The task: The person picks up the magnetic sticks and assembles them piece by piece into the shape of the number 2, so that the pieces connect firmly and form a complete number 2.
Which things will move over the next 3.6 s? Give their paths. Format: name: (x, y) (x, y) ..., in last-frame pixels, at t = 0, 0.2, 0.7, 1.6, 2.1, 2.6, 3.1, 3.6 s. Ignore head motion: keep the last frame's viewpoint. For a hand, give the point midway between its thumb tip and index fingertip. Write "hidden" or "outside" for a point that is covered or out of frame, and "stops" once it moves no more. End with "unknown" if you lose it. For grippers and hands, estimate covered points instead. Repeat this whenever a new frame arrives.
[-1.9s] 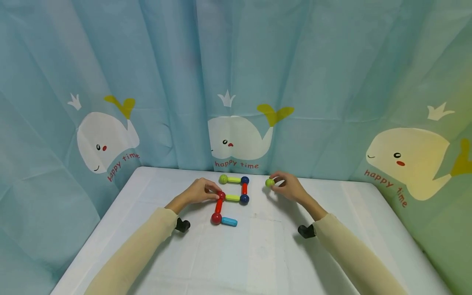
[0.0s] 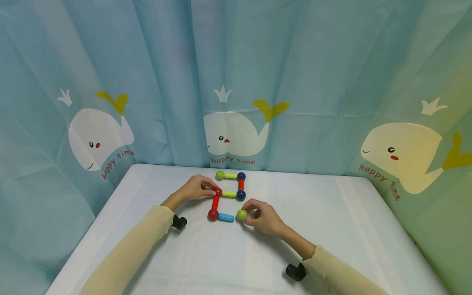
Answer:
left hand: (226, 191) (226, 191) (226, 192) (230, 197) (238, 215) stops

